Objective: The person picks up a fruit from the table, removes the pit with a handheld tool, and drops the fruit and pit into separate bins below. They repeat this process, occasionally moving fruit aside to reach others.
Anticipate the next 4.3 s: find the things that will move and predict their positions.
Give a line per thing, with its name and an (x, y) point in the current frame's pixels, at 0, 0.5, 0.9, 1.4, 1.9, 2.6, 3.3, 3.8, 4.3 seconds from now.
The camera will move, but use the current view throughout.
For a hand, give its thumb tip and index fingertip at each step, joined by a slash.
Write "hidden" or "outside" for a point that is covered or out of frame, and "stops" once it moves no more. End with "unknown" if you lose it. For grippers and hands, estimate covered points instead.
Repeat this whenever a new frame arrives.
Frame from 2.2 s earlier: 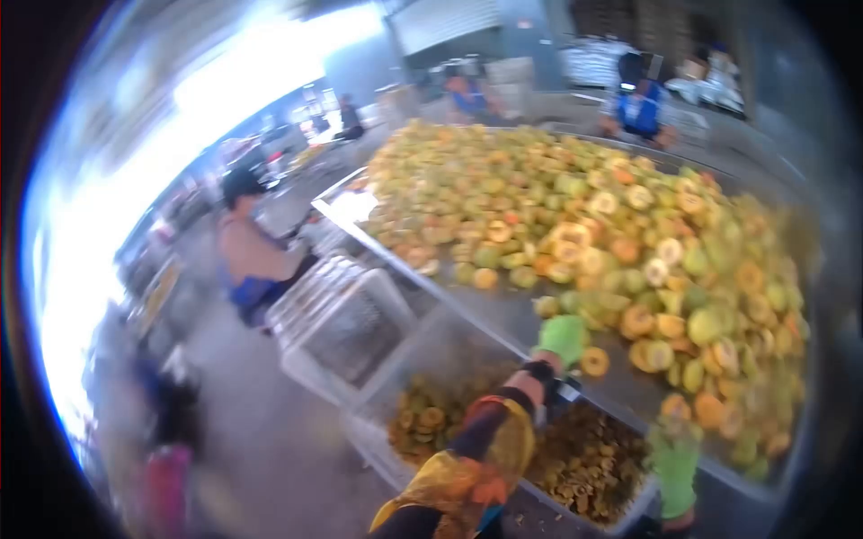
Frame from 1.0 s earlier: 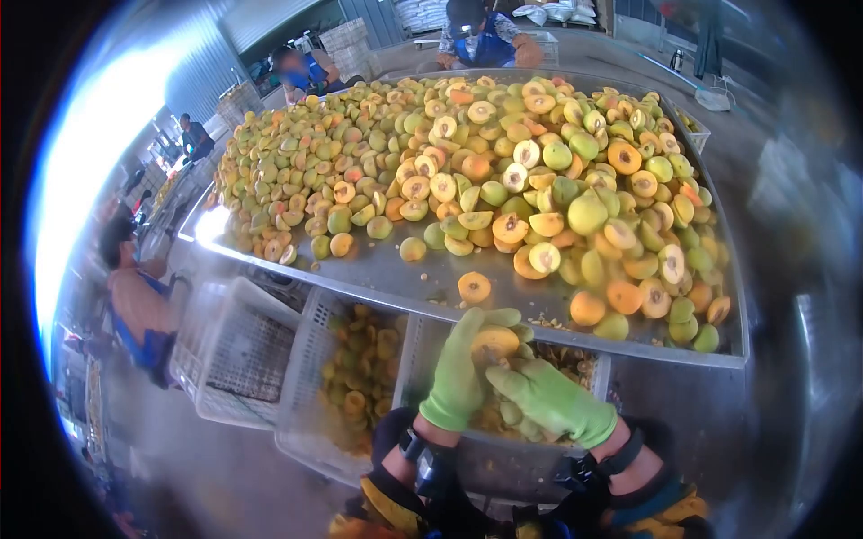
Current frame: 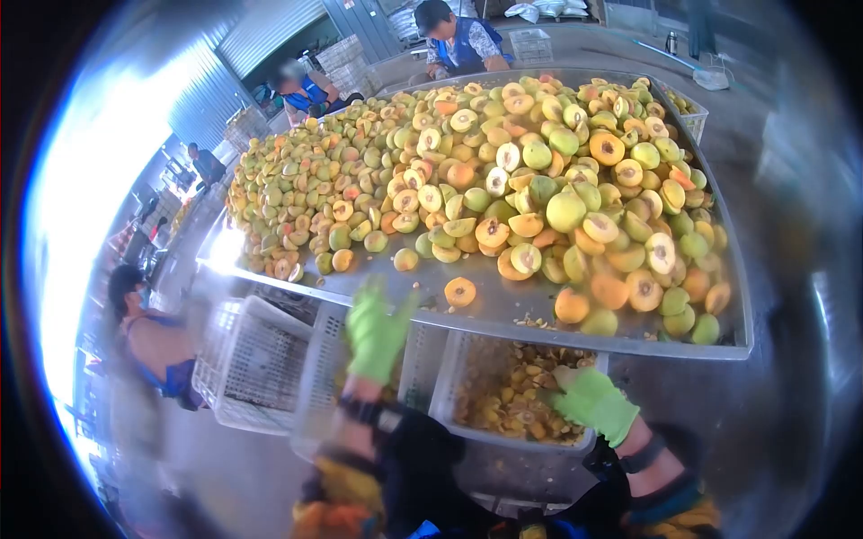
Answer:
metal pitting tool: (485, 349) (495, 342) (465, 349) (468, 354) (509, 390) (503, 370) (498, 353) (481, 373) (497, 370)
small orange peach half: (460, 291) (476, 320) (458, 340) (468, 344) (468, 345) hidden hidden hidden hidden
orange-yellow peach half: (570, 306) (570, 306) (570, 306) (570, 306) (570, 306) (572, 297) (489, 342) (488, 363) hidden
left hand: (411, 299)/(380, 277) (478, 312)/(487, 298) (430, 311)/(460, 309) (459, 308)/(490, 324) (467, 328)/(482, 330) (580, 316)/(569, 293) (461, 314)/(498, 315) (496, 327)/(505, 355) (362, 319)/(342, 300)
right hand: (546, 393)/(556, 382) (495, 364)/(503, 356) (457, 368)/(472, 368) (472, 361)/(472, 394) (507, 396)/(512, 428) (579, 406)/(583, 401) (496, 379)/(504, 368) (478, 379)/(482, 407) (541, 412)/(551, 409)

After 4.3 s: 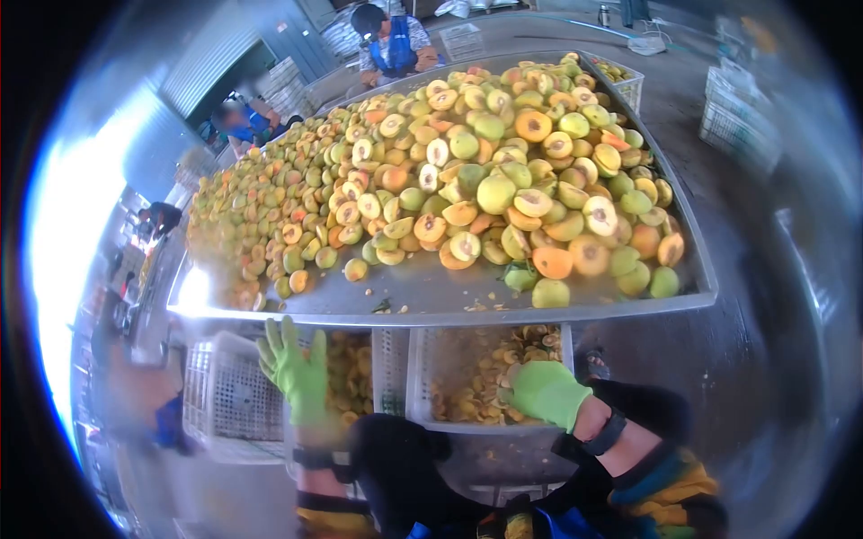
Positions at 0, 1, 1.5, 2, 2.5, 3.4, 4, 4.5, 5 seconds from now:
metal pitting tool: (442, 356) (471, 346) (428, 341) (427, 345) (406, 334) hidden hidden hidden (443, 356)
green peach half with pale flesh: (550, 294) (449, 327) (415, 333) (416, 338) (403, 328) (433, 371) hidden hidden hidden
large orange peach half: (553, 263) (553, 263) (553, 263) (553, 263) (553, 263) (553, 263) (553, 263) (524, 270) (429, 346)
left hand: (316, 331)/(294, 316) (415, 317)/(444, 291) (392, 320)/(402, 297) (386, 309)/(419, 301) (383, 313)/(401, 296) (424, 356)/(445, 356) (449, 295)/(424, 279) (523, 275)/(513, 257) (388, 328)/(426, 316)
right hand: (504, 392)/(514, 388) (467, 370)/(488, 361) (417, 367)/(427, 363) (425, 360)/(433, 359) (403, 342)/(408, 380) (416, 385)/(433, 423) (505, 395)/(510, 390) (526, 388)/(529, 384) (450, 374)/(462, 371)

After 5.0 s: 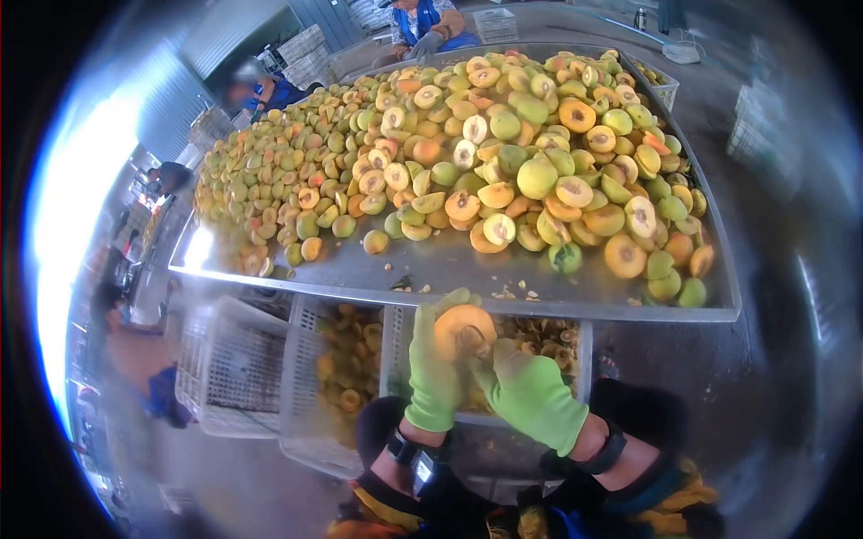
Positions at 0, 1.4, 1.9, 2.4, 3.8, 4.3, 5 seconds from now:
metal pitting tool: (476, 345) (474, 378) (518, 356) (552, 338) (455, 345) hidden hidden
pale yellow peach half: (499, 229) (499, 229) (499, 229) (478, 232) (450, 327) (453, 339) hidden
left hand: (421, 309)/(460, 299) (449, 303)/(479, 313) (349, 297)/(317, 274) (490, 236)/(477, 222) (432, 298)/(461, 307) (458, 308)/(476, 336) (485, 344)/(488, 363)
right hand: (482, 365)/(495, 363) (485, 382)/(491, 420) (527, 390)/(532, 386) (537, 347)/(546, 345) (447, 363)/(453, 378) (444, 357)/(451, 375) (457, 377)/(466, 412)

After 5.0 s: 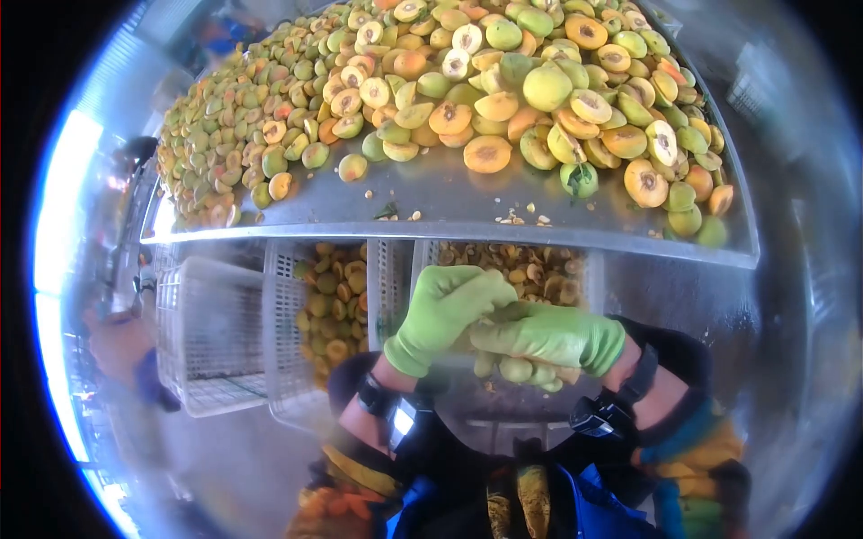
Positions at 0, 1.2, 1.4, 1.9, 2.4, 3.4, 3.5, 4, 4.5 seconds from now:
metal pitting tool: hidden hidden (577, 217) (484, 257) (492, 278) (512, 333) (517, 321) (610, 244) (493, 257)
golden orange peach half: (487, 154) (500, 153) (512, 170) (467, 246) (462, 240) (455, 281) hidden hidden hidden
yellow-green peach half: (537, 148) (537, 148) (537, 148) (537, 148) (537, 148) (537, 148) (537, 148) (532, 184) (464, 247)
left hand: (503, 283)/(505, 306) (509, 153)/(479, 147) (517, 159)/(502, 152) (427, 217)/(454, 203) (429, 195)/(469, 204) (449, 250)/(459, 243) (332, 268)/(320, 245) (550, 190)/(512, 167) (415, 214)/(462, 204)
right hand: (473, 329)/(482, 370) (572, 287)/(582, 280) (570, 238)/(583, 231) (496, 286)/(508, 275) (464, 281)/(476, 315) (523, 347)/(528, 378) (522, 347)/(525, 338) (608, 270)/(618, 265) (499, 280)/(522, 277)

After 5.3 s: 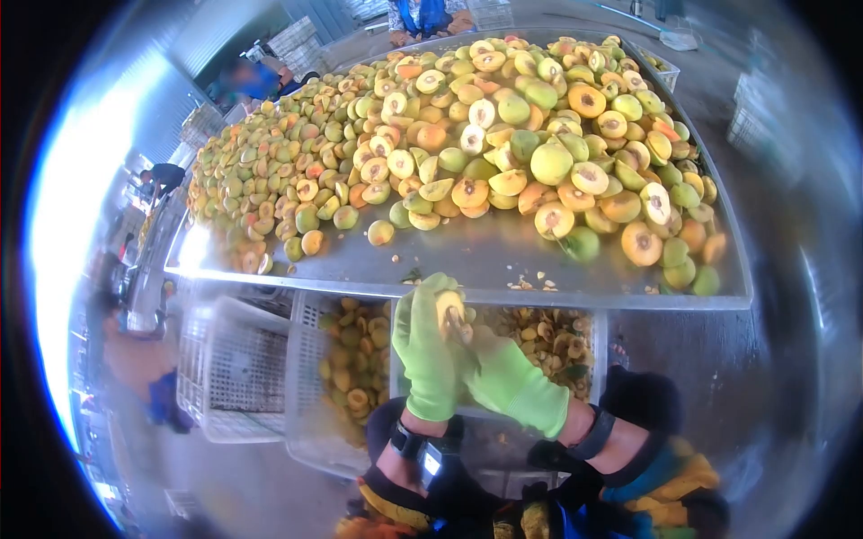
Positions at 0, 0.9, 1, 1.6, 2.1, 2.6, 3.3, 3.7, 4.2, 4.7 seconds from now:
metal pitting tool: (460, 327) (466, 317) (471, 315) hidden hidden hidden (494, 358) (498, 366) (545, 330) (592, 289)
yellow-green peach half: (450, 314) (452, 307) (457, 304) (492, 333) (504, 331) (506, 337) (495, 329) (361, 334) hidden hidden
orange peach half with dark pit: (469, 191) (469, 191) (469, 191) (469, 191) (469, 191) (469, 191) (469, 191) (469, 191) (469, 191) (508, 233)
left hand: (430, 289)/(439, 281) (439, 285)/(453, 272) (435, 281)/(453, 270) (483, 294)/(490, 285) (491, 304)/(495, 299) (502, 313)/(516, 318) (488, 305)/(504, 306) (341, 325)/(342, 309) (487, 218)/(458, 177) (525, 253)/(503, 197)
right hand: (456, 352)/(465, 340) (452, 348)/(459, 333) (462, 328)/(463, 356) (493, 341)/(498, 379) (489, 354)/(501, 381) (490, 362)/(500, 395) (490, 378)/(491, 395) (500, 400)/(502, 403) (560, 386)/(560, 383) (583, 307)/(592, 310)

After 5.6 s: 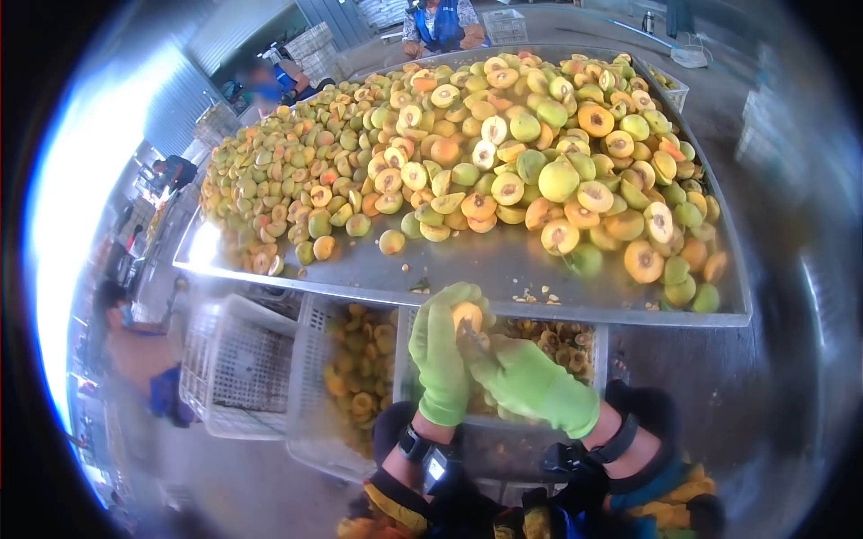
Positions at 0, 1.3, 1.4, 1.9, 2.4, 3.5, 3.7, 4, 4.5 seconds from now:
metal pitting tool: (473, 337) (521, 369) (524, 368) (537, 361) (551, 353) hidden hidden hidden hidden
orange peach half with dark pit: (467, 319) (320, 355) hidden hidden hidden hidden hidden hidden hidden
blushed orange peach half: (543, 214) (543, 214) (543, 214) (543, 211) (496, 289) (482, 337) (500, 348) (430, 354) (329, 357)
left hand: (440, 303)/(465, 292) (318, 345)/(317, 333) (307, 345)/(290, 331) (553, 222)/(538, 196) (501, 284)/(501, 266) (478, 315)/(498, 319) (498, 329)/(511, 331) (498, 328)/(502, 323) (308, 339)/(325, 327)
right hand: (467, 361)/(480, 371) (515, 391)/(522, 382) (530, 390)/(533, 376) (571, 385)/(572, 383) (549, 370)/(559, 370) (478, 369)/(486, 387) (483, 377)/(485, 388) (483, 380)/(487, 399) (521, 390)/(524, 384)

